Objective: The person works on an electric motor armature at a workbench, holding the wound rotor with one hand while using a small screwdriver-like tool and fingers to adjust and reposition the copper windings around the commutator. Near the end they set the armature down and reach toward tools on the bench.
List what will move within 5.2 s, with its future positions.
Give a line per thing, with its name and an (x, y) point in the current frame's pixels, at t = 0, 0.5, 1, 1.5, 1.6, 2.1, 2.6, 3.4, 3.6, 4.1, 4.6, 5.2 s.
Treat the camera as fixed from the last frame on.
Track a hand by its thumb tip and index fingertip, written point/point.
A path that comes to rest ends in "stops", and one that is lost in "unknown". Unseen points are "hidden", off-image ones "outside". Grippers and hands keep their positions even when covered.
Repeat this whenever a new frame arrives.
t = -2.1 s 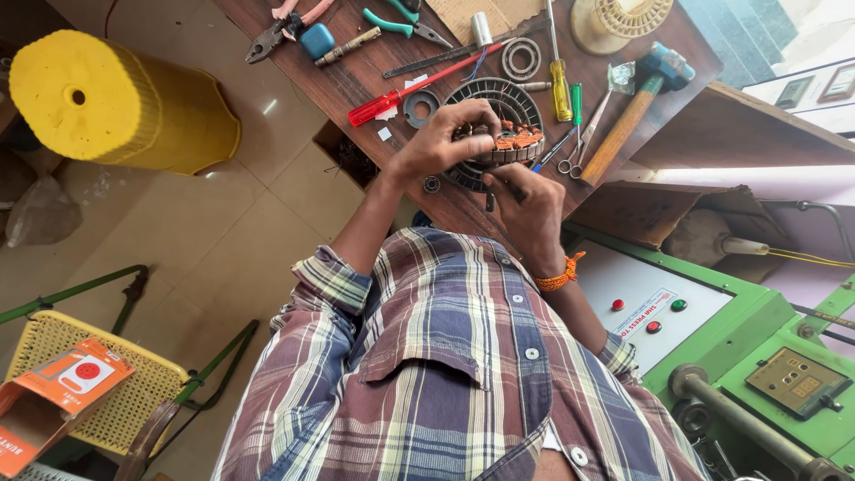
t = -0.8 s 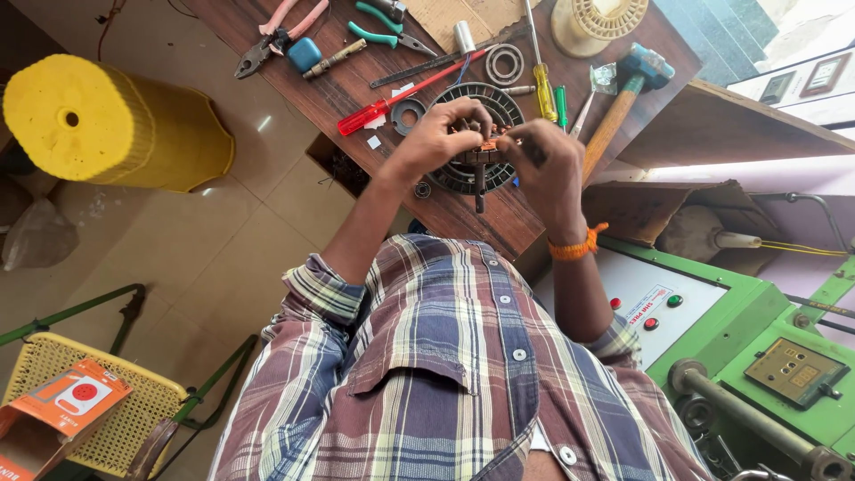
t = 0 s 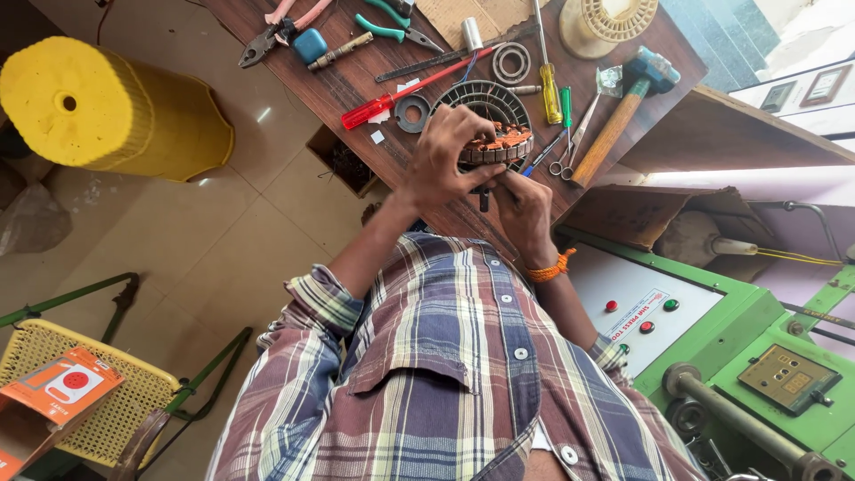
left hand: (504, 167)/(490, 137) (504, 165)/(493, 137) (507, 138)/(491, 120) (505, 177)/(493, 130) (505, 177)/(487, 139) (501, 156)/(478, 113) (464, 143)/(471, 138) (495, 156)/(497, 130) (496, 156)/(499, 127) (487, 121)/(497, 120) (479, 126)/(488, 132) (505, 167)/(500, 137)
right hand: (493, 182)/(490, 176) (512, 127)/(516, 119) (501, 110)/(515, 104) (497, 130)/(510, 121) (496, 131)/(507, 123) (489, 103)/(508, 95) (485, 171)/(494, 169) (510, 125)/(514, 121) (505, 108)/(509, 104) (498, 121)/(512, 118) (486, 167)/(494, 163) (538, 169)/(539, 161)

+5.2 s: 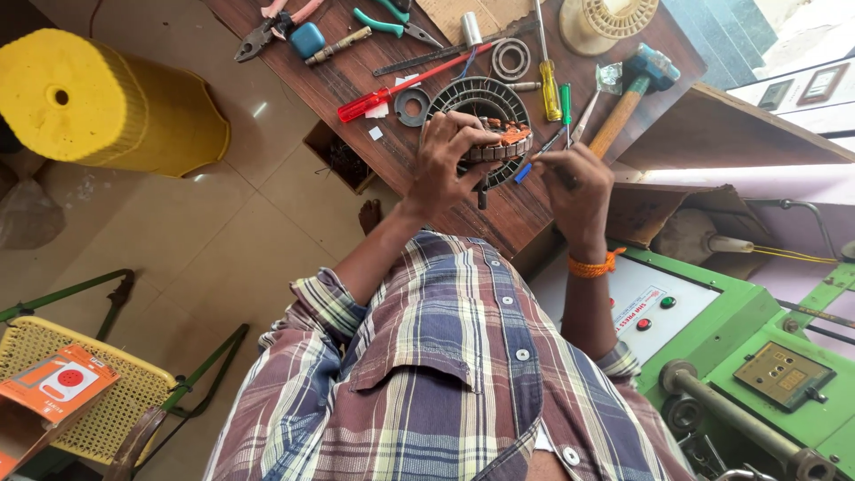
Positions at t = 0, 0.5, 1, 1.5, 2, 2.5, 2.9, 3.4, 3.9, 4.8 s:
left hand: (502, 164)/(497, 134) (510, 141)/(494, 107) (505, 133)/(502, 130) (474, 137)/(485, 133) (476, 138)/(484, 134) (500, 165)/(493, 136) (503, 154)/(491, 129) (490, 134)/(495, 136) (479, 137)/(486, 135) (506, 143)/(485, 117)
right hand: (534, 166)/(535, 157) (510, 115)/(521, 107) (509, 110)/(522, 108) (496, 158)/(507, 145) (479, 172)/(482, 168) (521, 174)/(526, 173) (507, 114)/(515, 111) (503, 127)/(513, 123) (481, 178)/(487, 177) (508, 105)/(513, 99)

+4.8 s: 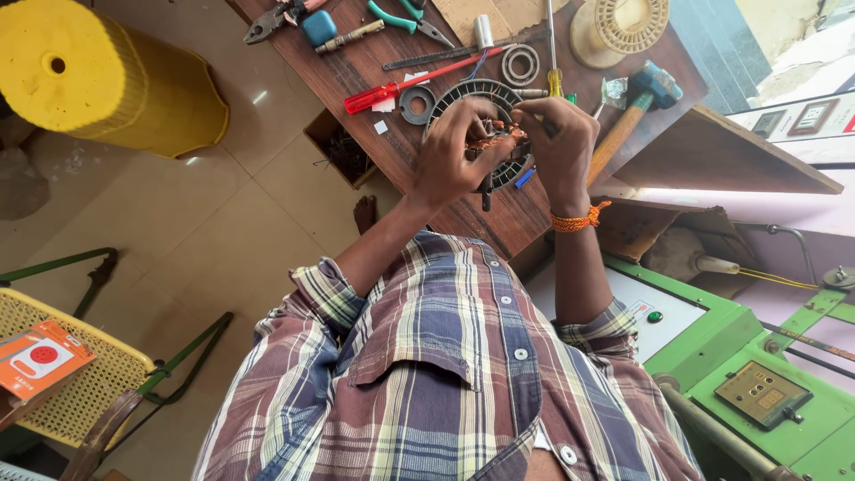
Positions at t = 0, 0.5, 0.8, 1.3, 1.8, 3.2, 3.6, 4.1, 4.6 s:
left hand: (511, 147)/(492, 120) (477, 139)/(485, 139) (479, 147)/(483, 138) (504, 165)/(488, 136) (500, 167)/(486, 139) (472, 141)/(479, 140) (499, 170)/(495, 142) (504, 168)/(493, 140) (487, 138)/(492, 135)
right hand: (515, 110)/(521, 104) (495, 157)/(507, 156) (484, 180)/(484, 181) (534, 160)/(541, 158) (504, 137)/(517, 133) (478, 183)/(479, 181) (524, 182)/(526, 180) (510, 118)/(517, 116) (500, 127)/(514, 126)

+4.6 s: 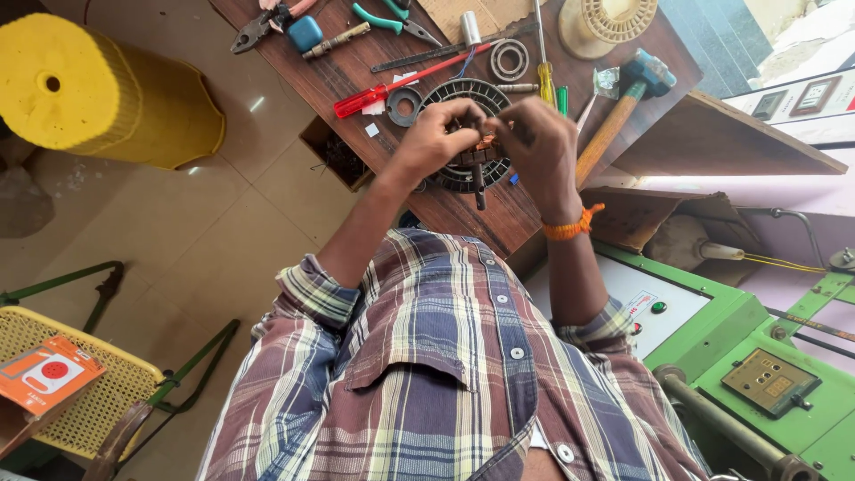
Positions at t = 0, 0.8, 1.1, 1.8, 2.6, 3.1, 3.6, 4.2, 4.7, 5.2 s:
left hand: (477, 134)/(482, 130) (487, 163)/(487, 121) (485, 158)/(486, 139) (489, 163)/(479, 137) (495, 165)/(479, 134) (484, 161)/(471, 135) (479, 165)/(468, 140) (483, 136)/(465, 122) (460, 140)/(469, 138) (500, 165)/(486, 138)
right hand: (489, 122)/(503, 120) (487, 171)/(489, 172) (482, 169)/(484, 173) (535, 150)/(539, 145) (503, 210)/(503, 204) (497, 145)/(500, 138) (494, 142)/(497, 136) (472, 110)/(480, 105) (474, 169)/(486, 165) (520, 170)/(520, 162)

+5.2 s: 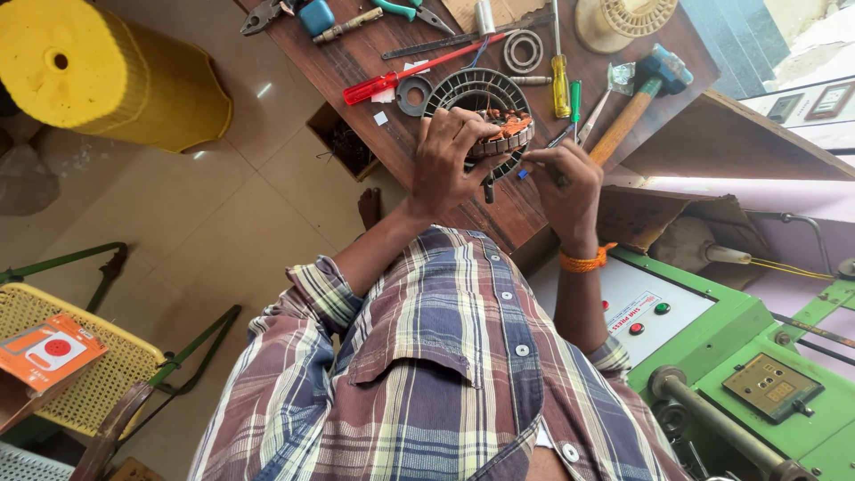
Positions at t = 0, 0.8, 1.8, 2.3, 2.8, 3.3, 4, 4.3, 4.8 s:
left hand: (509, 157)/(496, 130) (504, 122)/(502, 115) (502, 158)/(486, 133) (513, 140)/(491, 113) (477, 136)/(482, 134) (506, 159)/(493, 128) (504, 150)/(488, 126) (501, 122)/(501, 117) (481, 138)/(487, 132)
right hand: (528, 163)/(529, 155) (503, 114)/(516, 109) (534, 153)/(541, 149) (509, 104)/(516, 99) (489, 154)/(501, 148) (510, 175)/(514, 174) (503, 109)/(516, 104) (510, 104)/(522, 102) (491, 177)/(490, 173)

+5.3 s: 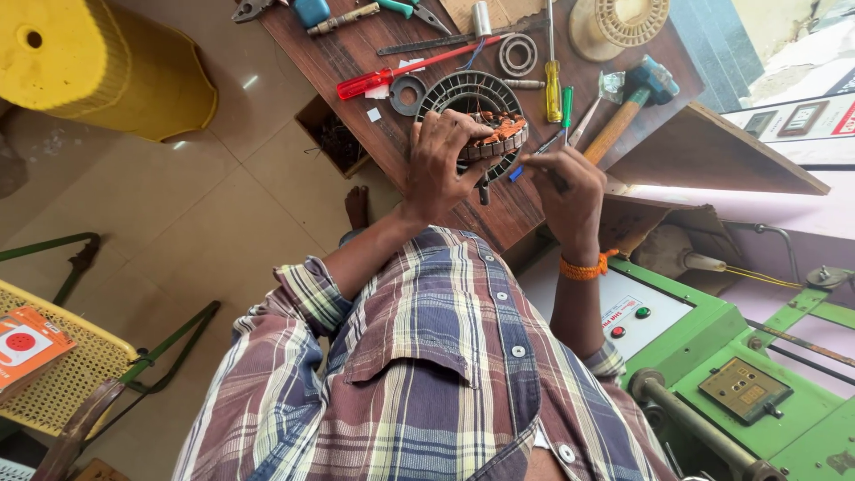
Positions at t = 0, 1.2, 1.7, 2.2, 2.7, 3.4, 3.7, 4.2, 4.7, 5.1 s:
left hand: (500, 160)/(488, 132) (473, 134)/(480, 134) (500, 160)/(480, 135) (507, 149)/(479, 129) (480, 134)/(486, 129) (500, 159)/(485, 131) (499, 157)/(479, 129) (498, 123)/(496, 113) (470, 140)/(478, 133) (499, 166)/(488, 137)
right hand: (528, 168)/(529, 159) (486, 170)/(495, 167) (531, 161)/(534, 152) (505, 104)/(509, 99) (491, 134)/(502, 131) (513, 173)/(520, 168) (510, 129)/(517, 127) (500, 106)/(511, 99) (480, 172)/(487, 173) (518, 175)/(521, 173)

